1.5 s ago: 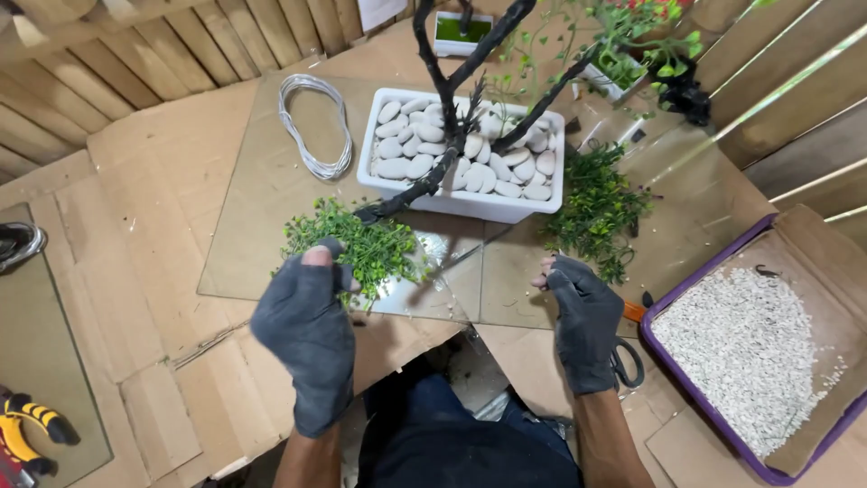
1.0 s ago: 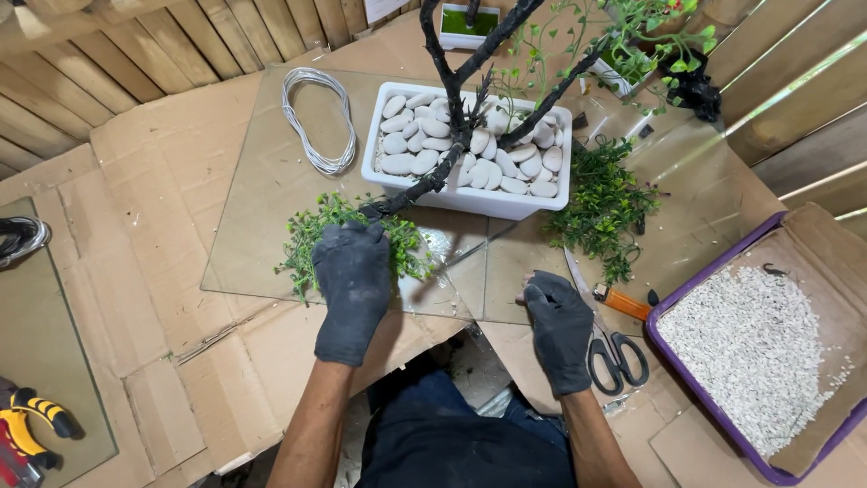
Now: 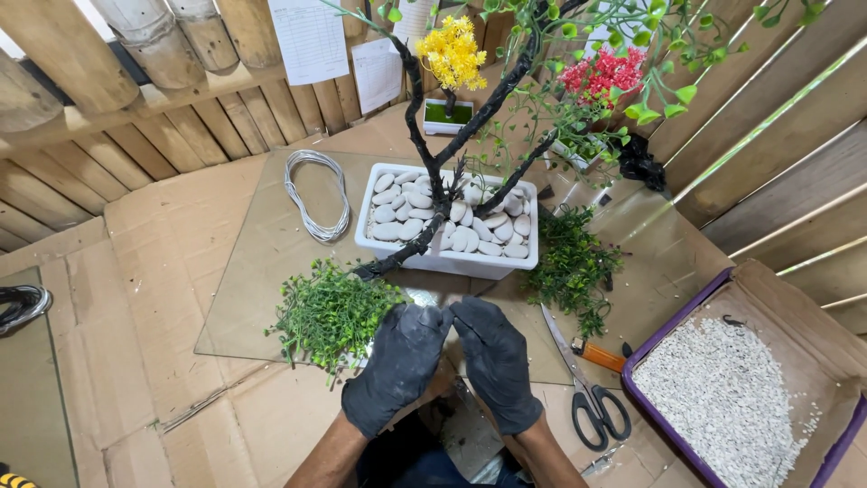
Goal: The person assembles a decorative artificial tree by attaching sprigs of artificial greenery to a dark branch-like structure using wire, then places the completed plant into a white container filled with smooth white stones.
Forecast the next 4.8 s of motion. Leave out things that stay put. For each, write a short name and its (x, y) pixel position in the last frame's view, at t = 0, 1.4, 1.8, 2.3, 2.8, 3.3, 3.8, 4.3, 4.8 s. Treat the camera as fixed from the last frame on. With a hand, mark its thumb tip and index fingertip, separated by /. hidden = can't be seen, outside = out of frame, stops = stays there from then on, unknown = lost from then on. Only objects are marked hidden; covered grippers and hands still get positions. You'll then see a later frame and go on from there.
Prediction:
green sprig with round leaves: hidden (509, 285) (523, 265) (478, 299) (439, 310) (452, 234) (350, 65) (412, 68) (410, 79)
small green sprig with tiny buds: hidden (461, 298) (432, 317) stops
left hand: (434, 321)/(450, 317) (447, 325)/(445, 293) (434, 329)/(432, 315) (482, 333)/(488, 323) (459, 321)/(476, 309) (482, 273)/(472, 284) (417, 129)/(402, 161) (458, 135)/(462, 118) (464, 145)/(469, 117)
right hand: (463, 328)/(458, 306) (558, 289)/(546, 286) (591, 283)/(582, 278) (550, 294)/(544, 306) (516, 300)/(491, 299) (504, 267)/(481, 275) (504, 266)/(479, 260) (504, 194)/(501, 178) (477, 137)/(480, 124)

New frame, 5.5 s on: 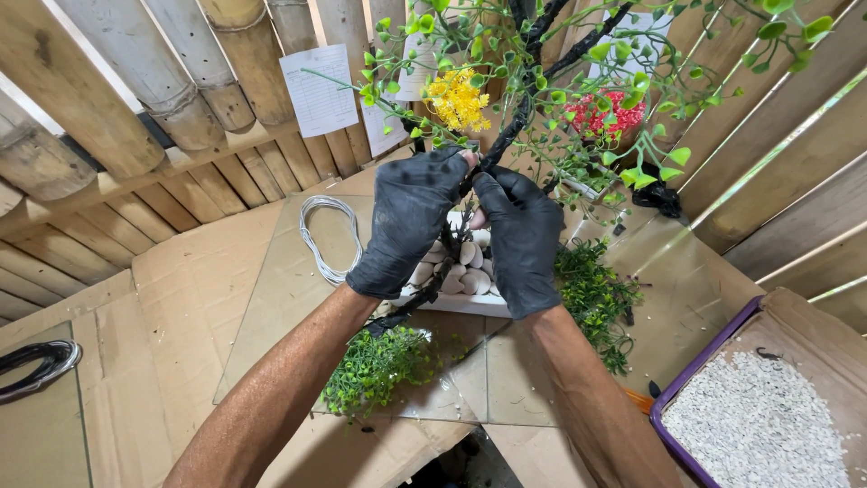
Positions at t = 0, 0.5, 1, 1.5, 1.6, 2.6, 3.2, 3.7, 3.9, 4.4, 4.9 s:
green sprig with round leaves: (417, 122) (421, 125) (427, 148) (453, 173) (449, 167) (443, 187) (445, 199) (428, 187) (423, 186) (471, 234) (471, 234)
left hand: (469, 178)/(479, 149) (471, 180)/(482, 150) (480, 171)/(477, 159) (487, 175)/(480, 165) (482, 173)/(475, 164) (478, 182)/(472, 167) (481, 187)/(474, 165) (474, 180)/(463, 165) (470, 184)/(466, 163) (469, 176)/(463, 153) (446, 199)/(442, 180)
right hand: (480, 176)/(477, 168) (478, 172)/(476, 163) (477, 173)/(475, 165) (483, 178)/(480, 168) (485, 179)/(479, 169) (483, 179)/(474, 176) (485, 181)/(478, 179) (479, 181)/(474, 181) (480, 181)/(474, 176) (494, 193)/(496, 173) (508, 236)/(501, 215)

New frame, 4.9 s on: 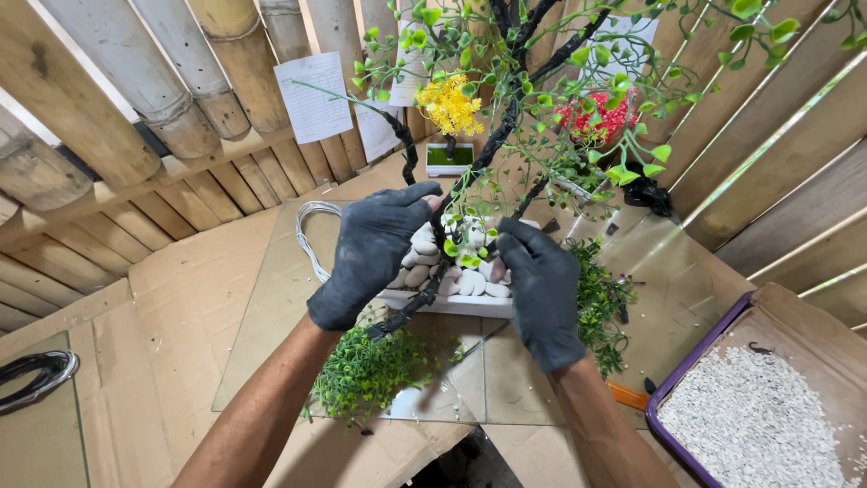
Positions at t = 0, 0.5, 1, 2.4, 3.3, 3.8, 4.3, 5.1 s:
left hand: (442, 201)/(437, 182) (368, 314)/(378, 295) (386, 325)/(386, 305) (394, 312)/(369, 279) (387, 309)/(388, 300) stops
right hand: (503, 236)/(496, 215) (499, 364)/(510, 328) (495, 376)/(503, 339) (497, 367)/(506, 347) (493, 373)/(498, 355) (491, 379)/(498, 361) stops

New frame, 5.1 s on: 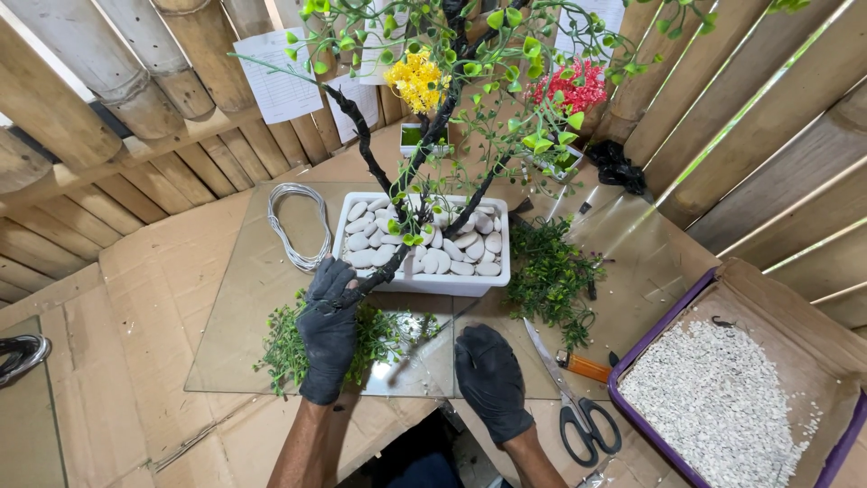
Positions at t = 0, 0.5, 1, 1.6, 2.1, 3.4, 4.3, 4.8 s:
artificial tree in white planter with white stones: (421, 237) (421, 237) (421, 237) (421, 237) (426, 211) stops
left hand: (351, 283)/(351, 273) (352, 282)/(351, 272) (350, 270)/(335, 251) (358, 203)/(349, 197) (355, 211)/(353, 204) (358, 212)/(356, 213) (356, 226)/(349, 229) (354, 225)/(347, 243)
right hand: (458, 352)/(466, 333) (460, 350)/(466, 334) (485, 310)/(500, 291) (473, 276)/(522, 248) (465, 274)/(517, 239) (460, 274)/(517, 238) (465, 264)/(524, 231) (468, 261)/(525, 229)

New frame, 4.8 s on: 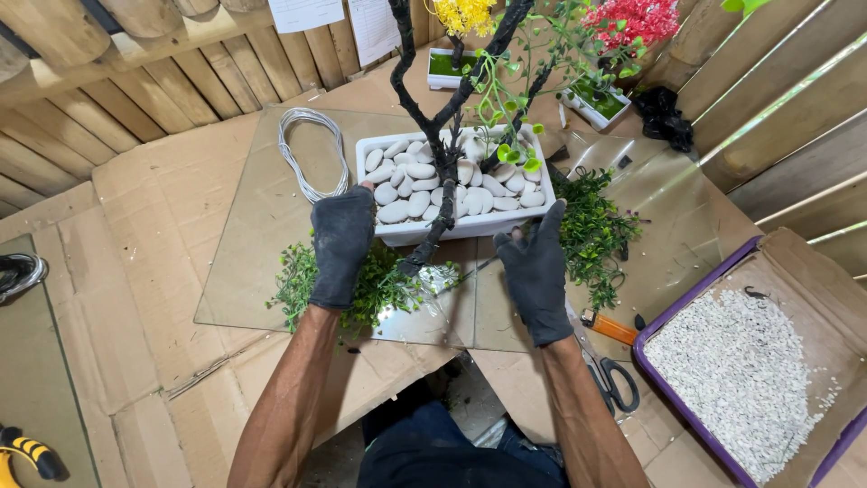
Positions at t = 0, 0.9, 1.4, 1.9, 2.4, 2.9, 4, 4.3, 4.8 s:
artificial tree in white planter with white stones: (455, 178) (450, 177) (454, 179) (457, 181) (465, 195) (462, 199) (463, 191) stops
left hand: (376, 186)/(366, 205) (359, 151)/(354, 143) (346, 147)/(344, 144) (345, 170)/(349, 167) (370, 200)/(364, 190) (374, 232)/(367, 218) (395, 233)/(390, 219) (398, 238)/(394, 226) (397, 239)/(391, 227)
right hand: (500, 236)/(567, 204) (509, 234)/(563, 203) (514, 237)/(562, 204) (532, 213)/(568, 180) (543, 195)/(572, 169) (534, 192)/(554, 156) (528, 172)/(552, 144) (534, 168)/(552, 141) (524, 151)/(530, 130)

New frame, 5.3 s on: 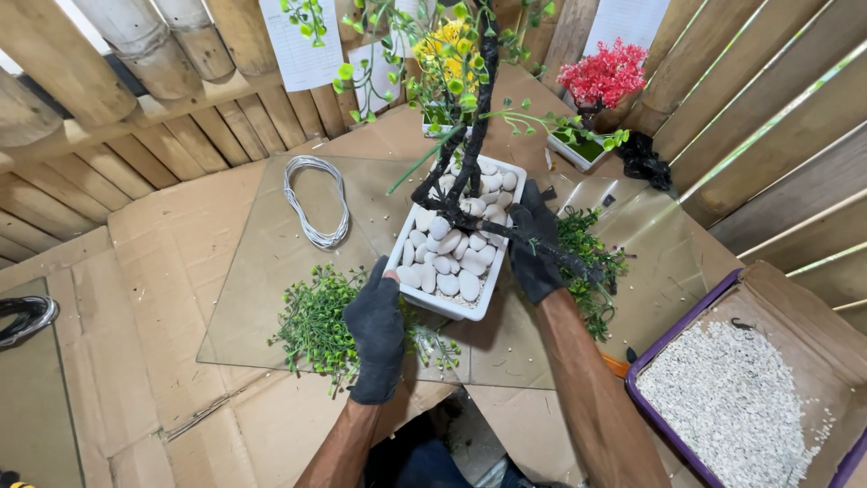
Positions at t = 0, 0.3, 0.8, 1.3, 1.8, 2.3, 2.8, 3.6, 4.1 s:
artificial tree in white planter with white stones: (457, 233) (456, 230) (448, 229) (443, 226) (446, 212) (457, 204) (465, 211) stops
left hand: (400, 274)/(399, 266) (402, 273)/(403, 268) (387, 265)/(379, 249) (383, 264)/(367, 245) (386, 253)/(379, 237) (398, 247)/(388, 232) (399, 249)/(390, 231) (401, 253)/(391, 235) (392, 250)/(388, 235)
right hand: (499, 212)/(513, 187) (511, 197)/(528, 173) (505, 197)/(508, 171) (497, 199)/(505, 171) (499, 191)/(510, 169) (509, 185)/(521, 164) (519, 187)/(530, 168) (518, 190)/(527, 171) (513, 187)/(525, 152)

